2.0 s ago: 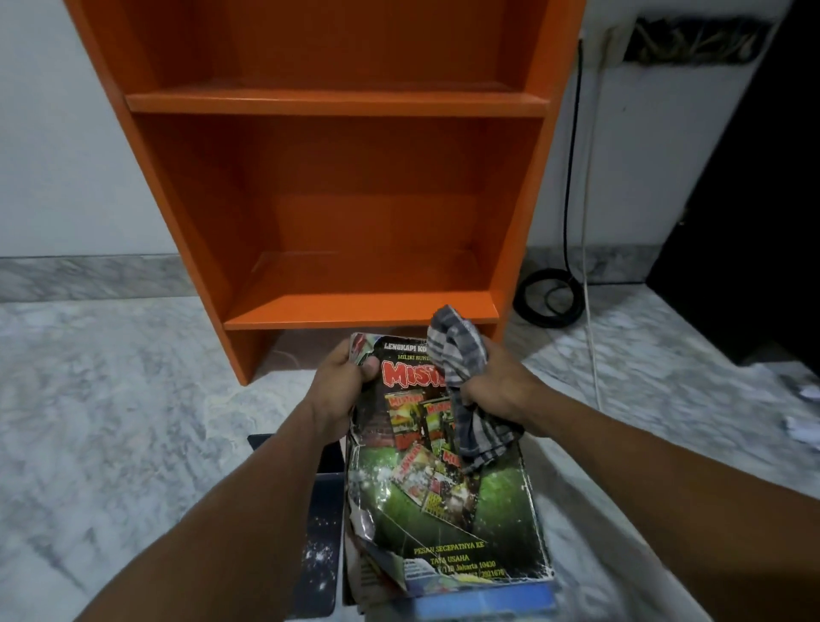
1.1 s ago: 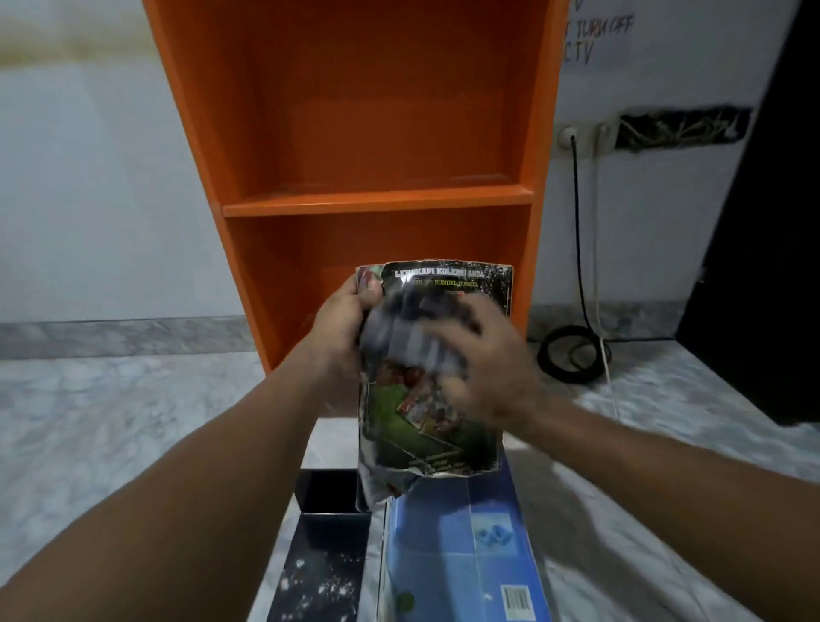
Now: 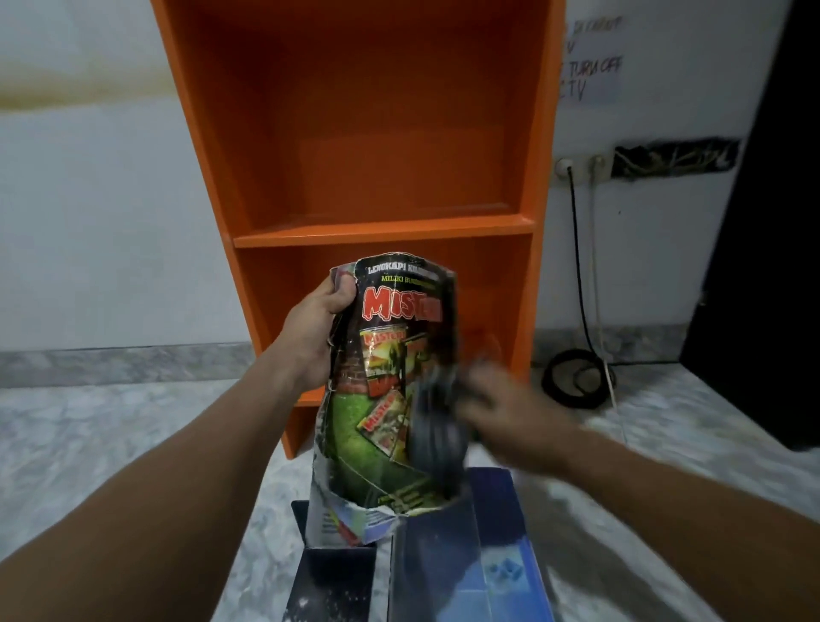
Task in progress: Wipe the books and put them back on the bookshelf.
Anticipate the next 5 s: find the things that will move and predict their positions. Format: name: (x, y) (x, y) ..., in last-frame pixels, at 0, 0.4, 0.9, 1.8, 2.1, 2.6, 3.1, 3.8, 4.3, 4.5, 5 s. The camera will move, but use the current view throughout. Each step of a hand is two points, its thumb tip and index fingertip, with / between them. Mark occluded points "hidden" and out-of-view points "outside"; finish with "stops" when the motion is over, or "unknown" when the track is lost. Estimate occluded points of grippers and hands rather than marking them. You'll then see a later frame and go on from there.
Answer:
Misteri magazine: (388, 387) (413, 380) (424, 369) (409, 362) (416, 369) (453, 375) (422, 381) (427, 389) (415, 386) (427, 366) (405, 360)
plaid cloth: (438, 423) (441, 306) (390, 385) (528, 357) (500, 353) (427, 344) (399, 530) (428, 288) (437, 280) (369, 432) (345, 457)
left hand: (358, 278)/(373, 274) (360, 268)/(377, 267) (368, 271)/(384, 270) (337, 255)/(356, 255) (340, 261)/(345, 264) (398, 253)/(410, 284) (339, 243)/(386, 266) (339, 239)/(389, 267) (340, 239)/(383, 270) (346, 226)/(394, 256) (317, 232)/(369, 260)
right hand: (461, 423)/(445, 404) (453, 356)/(446, 331) (402, 423)/(378, 390) (521, 337)/(511, 341) (444, 350)/(446, 341) (407, 376)/(409, 349) (435, 539)/(410, 533) (472, 309)/(452, 282) (467, 319)/(450, 280) (400, 458)/(383, 435) (399, 483)/(360, 462)

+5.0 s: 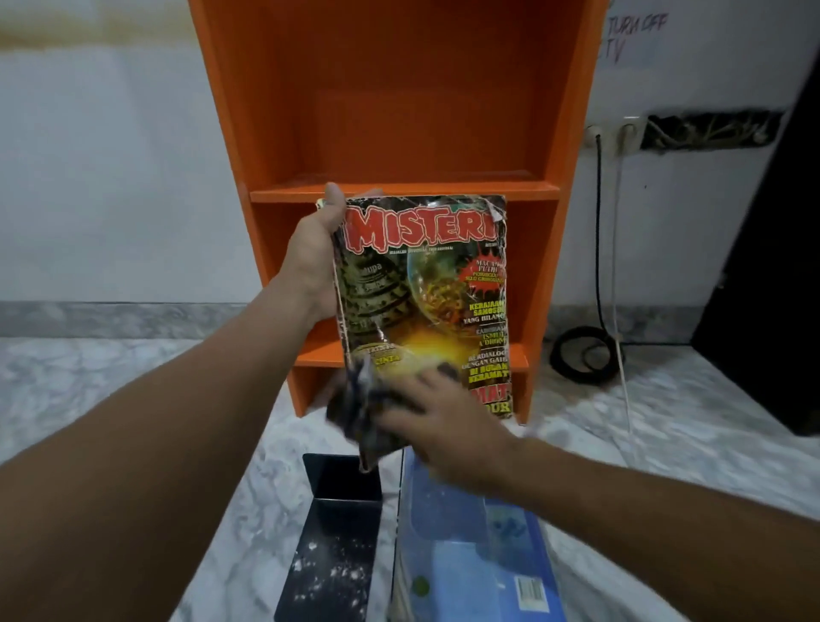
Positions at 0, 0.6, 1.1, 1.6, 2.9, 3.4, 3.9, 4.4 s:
Misteri magazine: (423, 321) (410, 334) (405, 346) (406, 276) (300, 126) (277, 138) (255, 128) (243, 131)
plaid cloth: (369, 404) (443, 525) (453, 522) stops
left hand: (341, 184)/(391, 217) (315, 206)/(362, 220) (310, 205)/(352, 228) (358, 257)/(359, 257) (237, 123)/(242, 118) (257, 105)/(259, 106) (253, 118)/(247, 120) (258, 129)/(235, 141)
right hand: (411, 439)/(375, 417) (443, 497)/(428, 478) (481, 295)/(463, 321) (460, 267)/(455, 262) (355, 112)/(356, 116) (324, 115)/(337, 122) (283, 137)/(296, 124) (283, 146)/(289, 136)

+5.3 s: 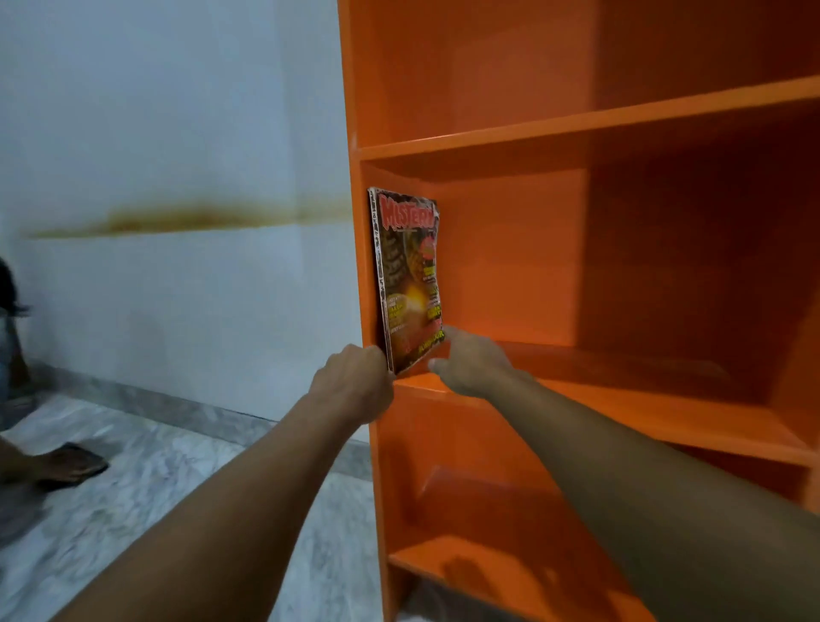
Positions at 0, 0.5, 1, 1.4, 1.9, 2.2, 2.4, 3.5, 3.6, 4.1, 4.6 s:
left hand: (388, 367)/(378, 377) (509, 566)/(499, 543) outside outside outside outside outside outside outside (546, 621)/(587, 615) (522, 594)/outside
right hand: (428, 358)/(446, 327) (593, 602)/(632, 554) outside outside outside outside outside outside outside outside outside

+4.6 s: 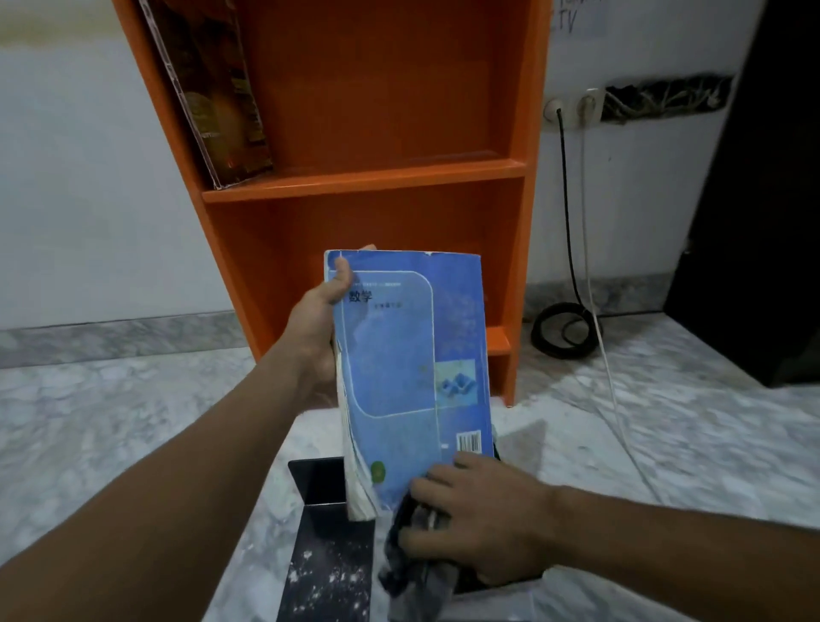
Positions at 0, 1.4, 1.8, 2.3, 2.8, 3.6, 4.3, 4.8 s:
plaid cloth: (416, 564) (435, 337) (467, 273) (496, 246) (511, 344) (470, 389) (432, 342) (427, 336)
blue math textbook: (413, 378) (420, 376) (409, 366) (411, 365) (398, 350) (484, 363) (405, 386) (402, 387)
left hand: (350, 259)/(389, 267) (341, 253)/(387, 274) (332, 253)/(369, 270) (338, 250)/(368, 268) (307, 252)/(353, 268) (410, 247)/(421, 272) (335, 224)/(389, 263) (332, 230)/(376, 261)
right hand: (446, 554)/(399, 528) (442, 354)/(434, 321) (484, 293)/(473, 247) (494, 261)/(487, 206) (485, 336)/(484, 308) (420, 392)/(436, 380) (453, 336)/(433, 312) (437, 351)/(431, 304)

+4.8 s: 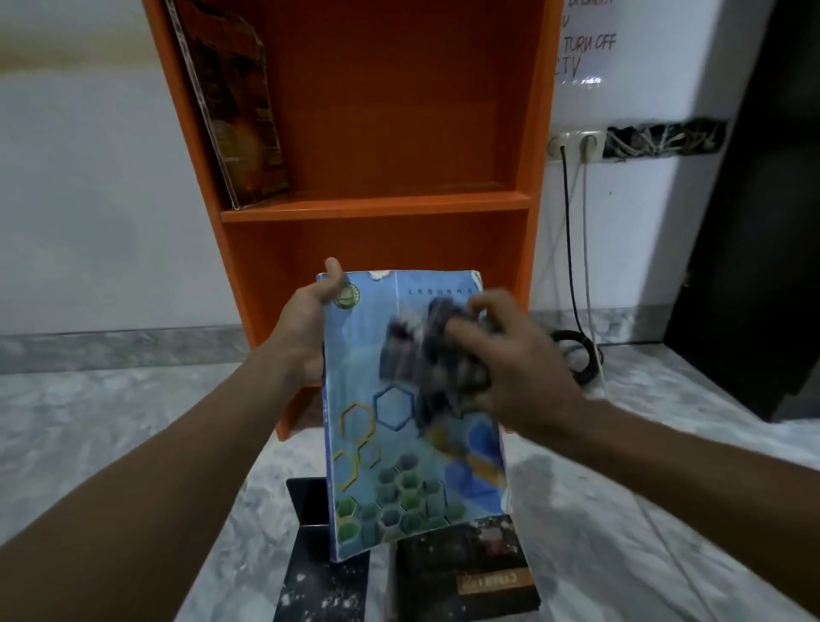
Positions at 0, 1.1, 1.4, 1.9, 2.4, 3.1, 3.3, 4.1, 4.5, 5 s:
plaid cloth: (433, 362) (442, 260) (428, 557) (462, 562) stops
blue math textbook: (410, 410) (434, 382) (428, 369) (411, 361) (411, 371) (241, 216) (196, 124) (244, 81) (287, 95) (278, 94)
left hand: (344, 255)/(385, 286) (377, 238)/(403, 267) (364, 238)/(394, 267) (340, 247)/(360, 267) (342, 245)/(354, 272) (257, 257)/(257, 252) (233, 250)/(237, 237) (242, 182)/(237, 183) (259, 174)/(244, 166) (258, 174)/(239, 164)
right hand: (440, 375)/(437, 330) (454, 294)/(447, 251) (440, 560)/(418, 523) (444, 547)/(442, 506) (471, 338)/(456, 345) (350, 270)/(339, 246) (320, 203)/(322, 182) (315, 125)/(328, 123) (330, 146)/(331, 146) (295, 137)/(299, 133)

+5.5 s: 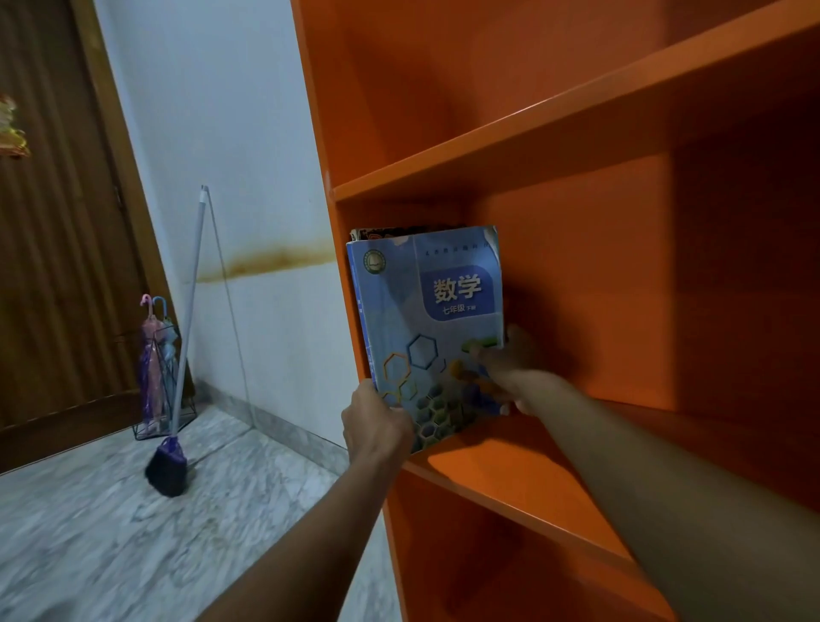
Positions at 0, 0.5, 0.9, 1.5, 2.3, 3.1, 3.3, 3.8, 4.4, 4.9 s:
blue math textbook: (432, 336) (417, 339) (414, 337) (392, 345) (339, 613) stops
left hand: (397, 402)/(388, 389) (397, 395)/(381, 387) (393, 403)/(364, 395) (373, 429)/(361, 425) outside outside outside outside outside outside
right hand: (468, 346)/(484, 339) (442, 364)/(465, 351) (447, 394)/(463, 355) (433, 426)/(456, 392) outside outside outside outside outside unknown

